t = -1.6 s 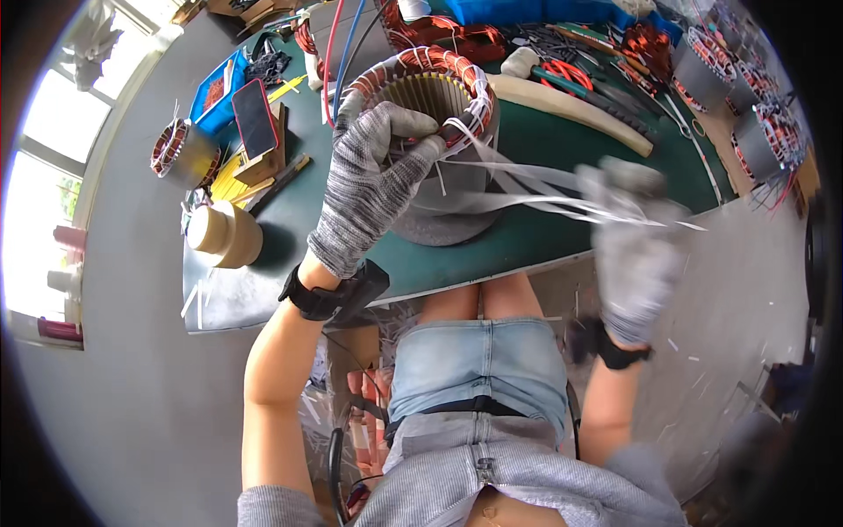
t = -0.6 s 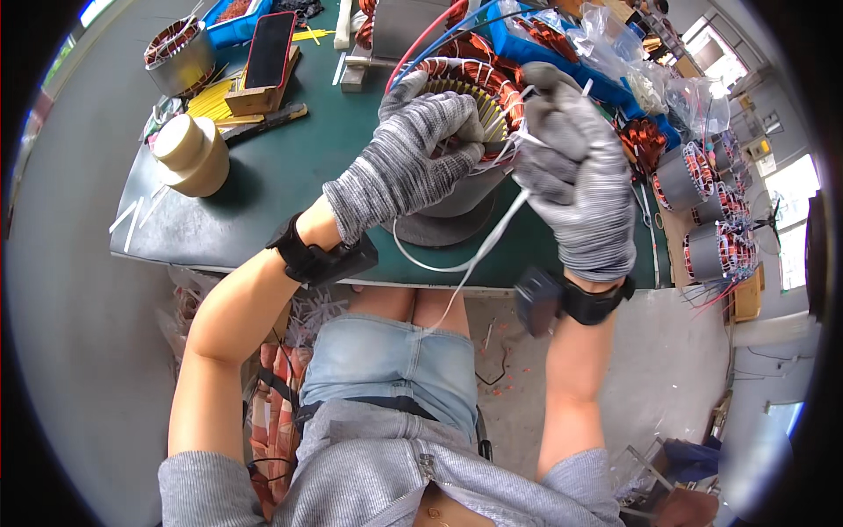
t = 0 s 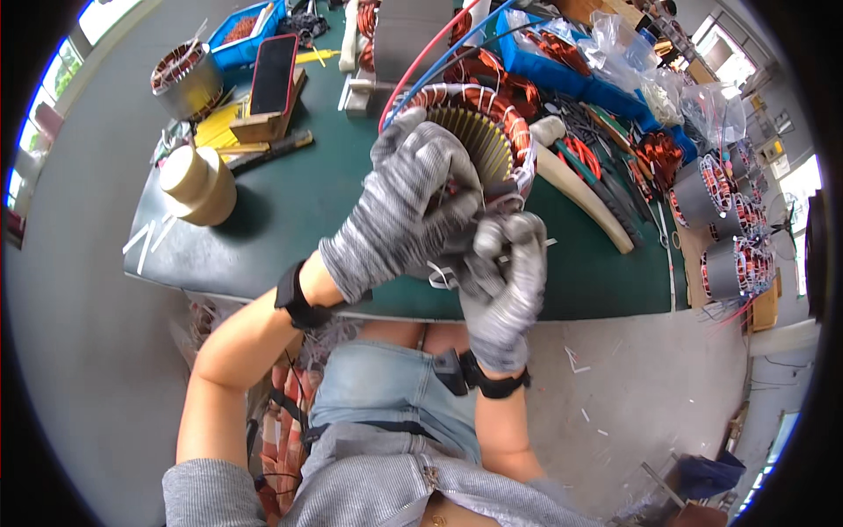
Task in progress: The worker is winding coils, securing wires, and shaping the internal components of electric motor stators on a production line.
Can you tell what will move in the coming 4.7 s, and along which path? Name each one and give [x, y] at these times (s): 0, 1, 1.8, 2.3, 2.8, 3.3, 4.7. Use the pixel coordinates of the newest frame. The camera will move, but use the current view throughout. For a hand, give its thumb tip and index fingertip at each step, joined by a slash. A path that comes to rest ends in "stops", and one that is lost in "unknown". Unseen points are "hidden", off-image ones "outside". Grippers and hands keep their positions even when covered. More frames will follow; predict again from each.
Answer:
white lacing cord: [445, 277] [458, 280] [424, 321] [533, 283] [474, 281] [558, 228] [461, 271]
left hand: [463, 195]/[465, 179] [467, 191]/[472, 178] [463, 189]/[462, 173] [457, 206]/[469, 177] [473, 181]/[468, 73] [466, 185]/[458, 176] [471, 191]/[474, 160]
right hand: [527, 227]/[514, 226] [518, 249]/[480, 232] [505, 272]/[508, 236] [457, 210]/[473, 154] [522, 126]/[523, 90] [661, 339]/[671, 316] [507, 216]/[478, 215]

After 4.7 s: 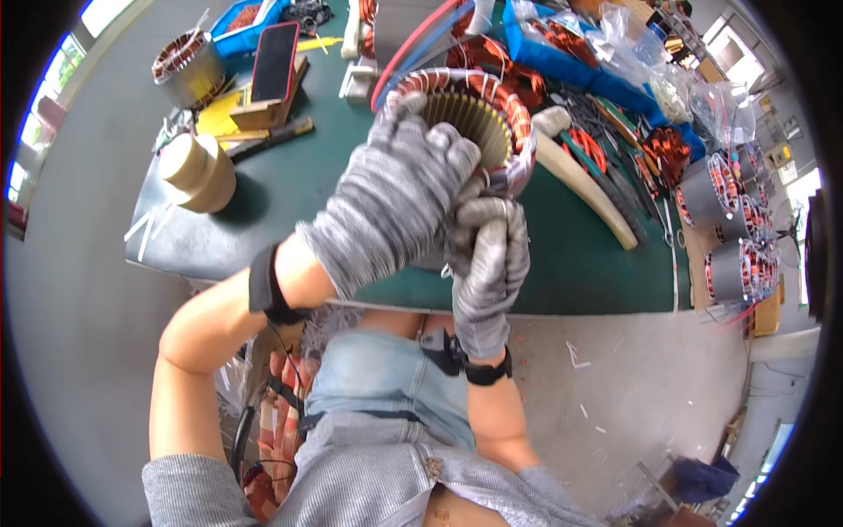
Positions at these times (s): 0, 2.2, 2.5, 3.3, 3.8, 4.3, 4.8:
stator with copper windings and coloured leads: [461, 148] [459, 159] [459, 162] [468, 166] [456, 161] [451, 160] [470, 153]
white lacing cord: [450, 267] [500, 276] [470, 246] [482, 243] [483, 291] [449, 325] [445, 270]
left hand: [464, 185]/[467, 152] [472, 185]/[463, 166] [479, 189]/[464, 176] [481, 191]/[465, 179] [474, 189]/[462, 179] [482, 189]/[463, 174] [476, 189]/[466, 170]
right hand: [499, 212]/[470, 210] [539, 99]/[536, 55] [491, 253]/[535, 194] [468, 264]/[531, 194] [521, 360]/[521, 349] [549, 232]/[522, 214] [529, 238]/[490, 240]

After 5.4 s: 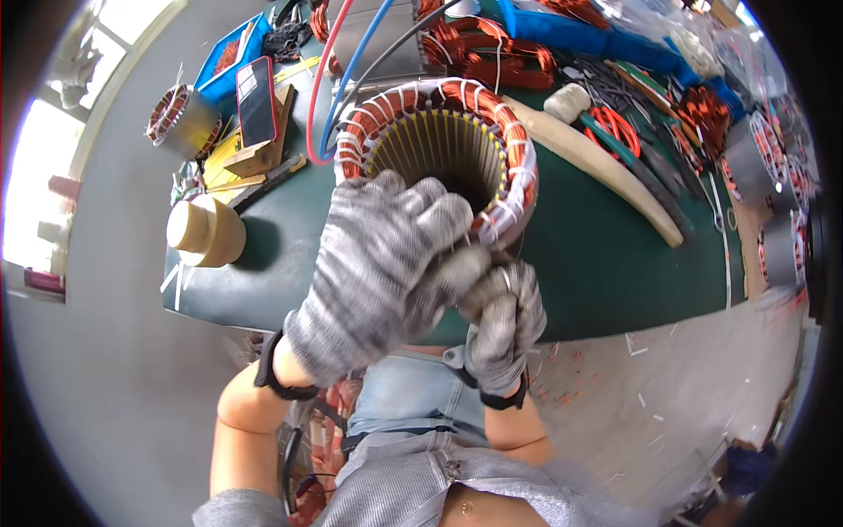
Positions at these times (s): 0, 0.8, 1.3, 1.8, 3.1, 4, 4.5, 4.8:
stator with copper windings and coloured leads: [437, 171] [438, 174] [462, 174] [440, 174] [447, 182] [460, 172] [449, 180] [434, 173]
white lacing cord: [506, 277] [471, 306] [523, 308] [487, 281] [503, 317] [447, 311] [509, 288] [514, 260]
left hand: [455, 262]/[459, 225] [443, 220]/[441, 207] [456, 235]/[454, 207] [443, 220]/[435, 213] [463, 228]/[450, 211] [450, 243]/[451, 212] [459, 262]/[469, 219] [469, 230]/[466, 210]
right hand: [506, 289]/[466, 293] [524, 288]/[532, 249] [475, 165]/[481, 150] [581, 160]/[565, 114] [576, 240]/[595, 233] [512, 286]/[482, 283] [505, 304]/[467, 299] [587, 251]/[597, 260]

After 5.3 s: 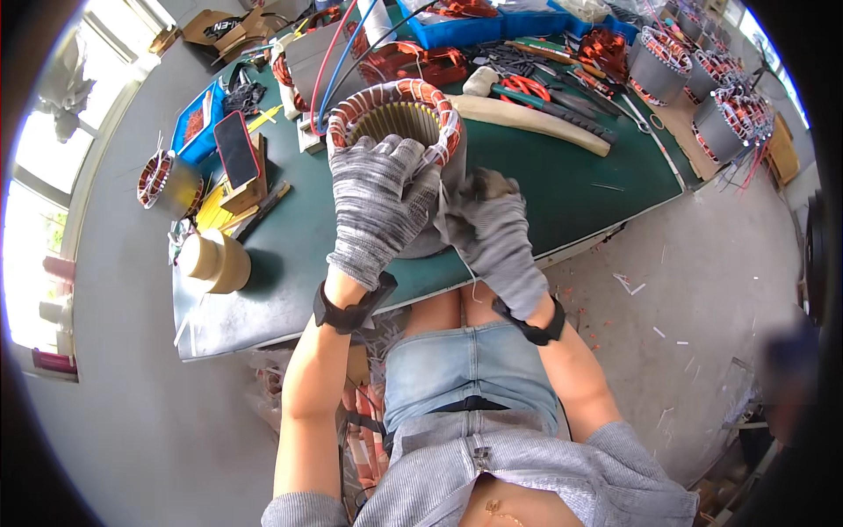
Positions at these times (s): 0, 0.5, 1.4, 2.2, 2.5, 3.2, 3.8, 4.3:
white lacing cord: [461, 257] [523, 204] [449, 213] [461, 199] [448, 232] [454, 241] [458, 247] [461, 249]
small red thread snips: [602, 82] [602, 82] [608, 83] [511, 178] [491, 178] [449, 152] stops
left hand: [426, 173]/[421, 156] [406, 189]/[403, 168] [412, 198]/[408, 166] [471, 216]/[463, 210] [442, 223]/[442, 220] [447, 221]/[454, 185] [439, 207]/[453, 174] [442, 208]/[457, 172]
right hand: [450, 229]/[458, 206] [585, 320]/[577, 310] [600, 87]/[607, 83] [524, 163]/[528, 154] [511, 192]/[504, 174] [454, 213]/[458, 159] [453, 203]/[456, 157] [452, 207]/[453, 154]

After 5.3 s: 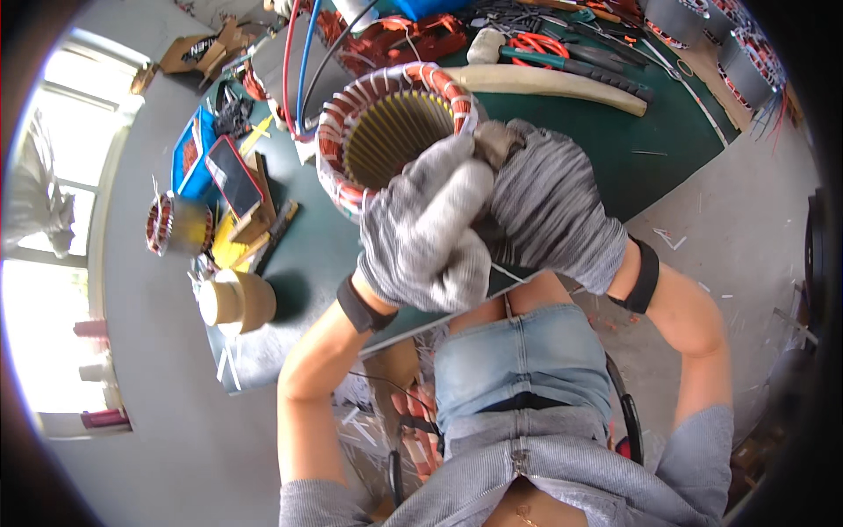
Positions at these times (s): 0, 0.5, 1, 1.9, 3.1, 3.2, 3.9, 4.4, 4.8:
stator with copper windings and coloured leads: [400, 148] [400, 148] [400, 148] [400, 148] [400, 148] [400, 148] [400, 148] [407, 156] [420, 155]
white lacing cord: [507, 273] [481, 253] [482, 255] [490, 245] [499, 249] [500, 248] [512, 262] [678, 250] hidden
small red thread snips: hidden hidden hidden hidden hidden hidden hidden [698, 260] [646, 268]
left hand: [466, 239]/[476, 170] [471, 277]/[459, 185] [448, 268]/[457, 183] [469, 268]/[458, 181] [457, 289]/[454, 188] [457, 294]/[452, 185] [464, 276]/[466, 185] [460, 204]/[410, 154] [341, 180]/[365, 147]
right hand: [465, 215]/[472, 149] [469, 211]/[474, 163] [464, 208]/[467, 173] [472, 217]/[479, 174] [463, 218]/[471, 173] [462, 217]/[471, 171] [474, 224]/[475, 176] [687, 264]/[687, 256] [640, 270]/[649, 262]

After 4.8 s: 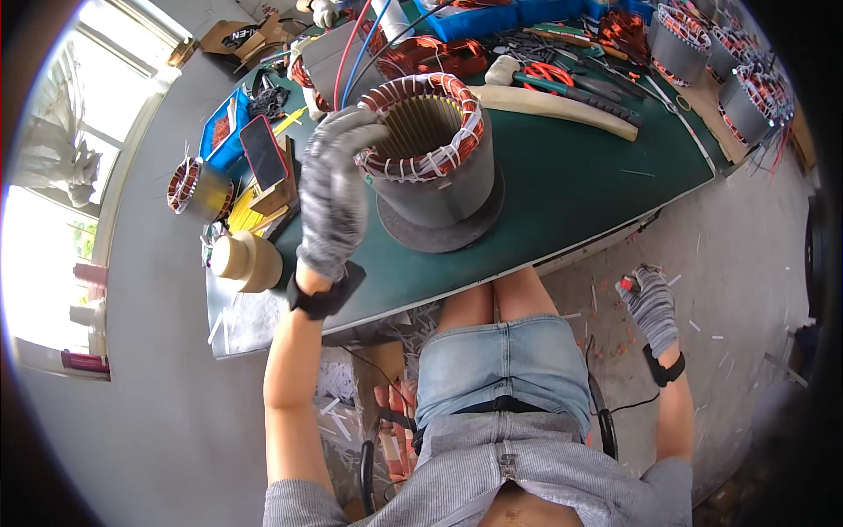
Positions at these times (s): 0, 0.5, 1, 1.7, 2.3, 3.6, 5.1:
small red thread snips: [627, 285] [623, 130] [686, 137] [686, 137] [686, 137] [686, 137] hidden
curved cream shaping stick: [558, 105] [558, 105] [558, 105] [558, 105] [558, 108] [480, 33] [520, 79]
left hand: [361, 151]/[383, 130] [395, 168]/[395, 148] [492, 308]/[493, 274] [485, 425]/[494, 425] [335, 167]/[315, 146] [332, 170]/[348, 142] [423, 188]/[405, 174]
right hand: [620, 284]/[630, 278] [615, 145]/[623, 134] [507, 264]/[473, 312] [510, 456]/[506, 449] [532, 117]/[530, 83] [477, 38]/[452, 21] [536, 109]/[520, 66]

